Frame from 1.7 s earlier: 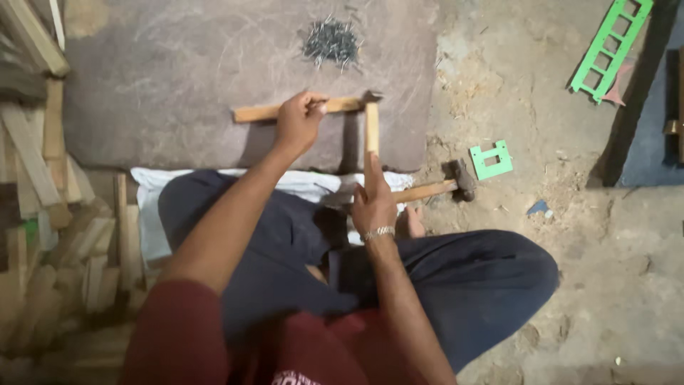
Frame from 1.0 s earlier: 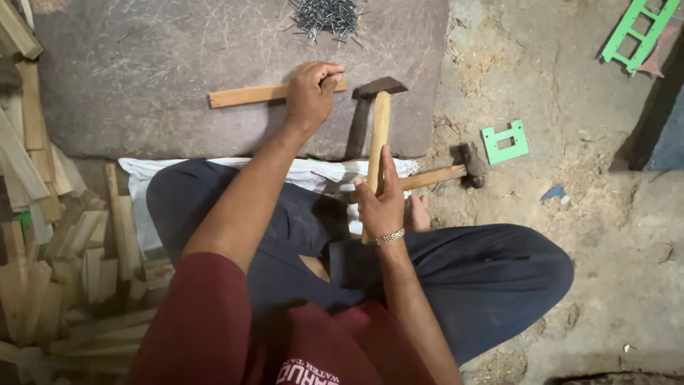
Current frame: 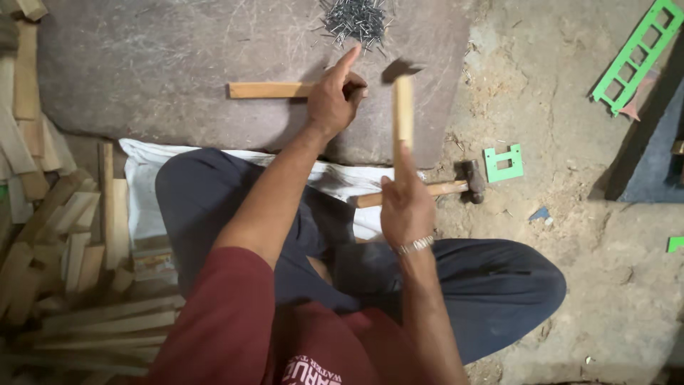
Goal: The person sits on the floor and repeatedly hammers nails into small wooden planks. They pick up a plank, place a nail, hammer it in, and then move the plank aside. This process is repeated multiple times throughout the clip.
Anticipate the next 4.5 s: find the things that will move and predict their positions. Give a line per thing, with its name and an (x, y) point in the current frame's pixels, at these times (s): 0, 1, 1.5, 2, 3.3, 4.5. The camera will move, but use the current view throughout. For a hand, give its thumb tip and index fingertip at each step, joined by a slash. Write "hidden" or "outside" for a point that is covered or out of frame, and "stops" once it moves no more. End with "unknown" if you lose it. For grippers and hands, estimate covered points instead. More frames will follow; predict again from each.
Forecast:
hammer with light wooden handle: (403, 120) (398, 173) (410, 135) (416, 164) (400, 168) (418, 163)
small pale wooden plank: hidden hidden hidden hidden (109, 140) (330, 126)
left hand: (360, 89)/(354, 46) (311, 96)/(311, 83) outside (243, 103)/(232, 87) (129, 142)/(133, 127) (319, 144)/(317, 125)
right hand: (384, 179)/(406, 147) (376, 203)/(401, 177) (382, 196)/(386, 185) (414, 198)/(392, 192) (381, 193)/(406, 169) (394, 192)/(424, 169)

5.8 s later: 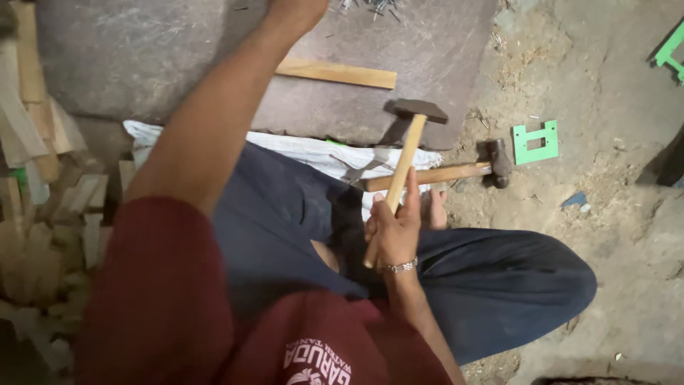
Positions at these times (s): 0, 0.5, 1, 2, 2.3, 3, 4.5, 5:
hammer with light wooden handle: (407, 158) (406, 157) (408, 154) (431, 118) (401, 107) (450, 106) (417, 141) (424, 126)
small pale wooden plank: (329, 72) (329, 72) (322, 68) (304, 74) (301, 69) (306, 68) (326, 80) (326, 80)
right hand: (379, 195)/(415, 166) (378, 193)/(412, 163) (383, 188)/(415, 161) (392, 181)/(430, 151) (387, 165)/(407, 126) (404, 179)/(438, 153) (387, 179)/(421, 151) (389, 176)/(421, 143)

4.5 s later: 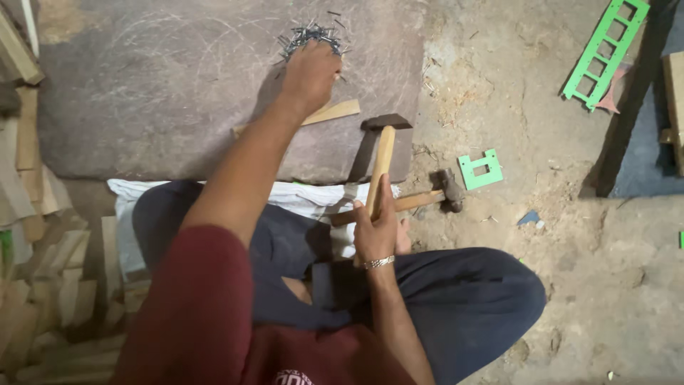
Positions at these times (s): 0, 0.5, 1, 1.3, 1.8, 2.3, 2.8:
hammer with light wooden handle: (382, 166) (384, 152) (360, 174) (360, 173) (361, 166) (339, 135) (347, 143)
small pale wooden plank: (299, 119) (299, 119) (299, 119) (259, 125) (260, 121) (249, 128) (251, 127)
left hand: (333, 72)/(335, 73) (328, 84)/(327, 77) (312, 125)/(314, 119) (312, 108)/(318, 102) (315, 106)/(321, 97) (314, 115)/(303, 82) (304, 114)/(287, 74)
right hand: (358, 202)/(386, 175) (359, 199)/(383, 167) (343, 216)/(367, 179) (342, 211)/(369, 176) (343, 208)/(370, 173) (333, 196)/(343, 163) (336, 190)/(344, 164)

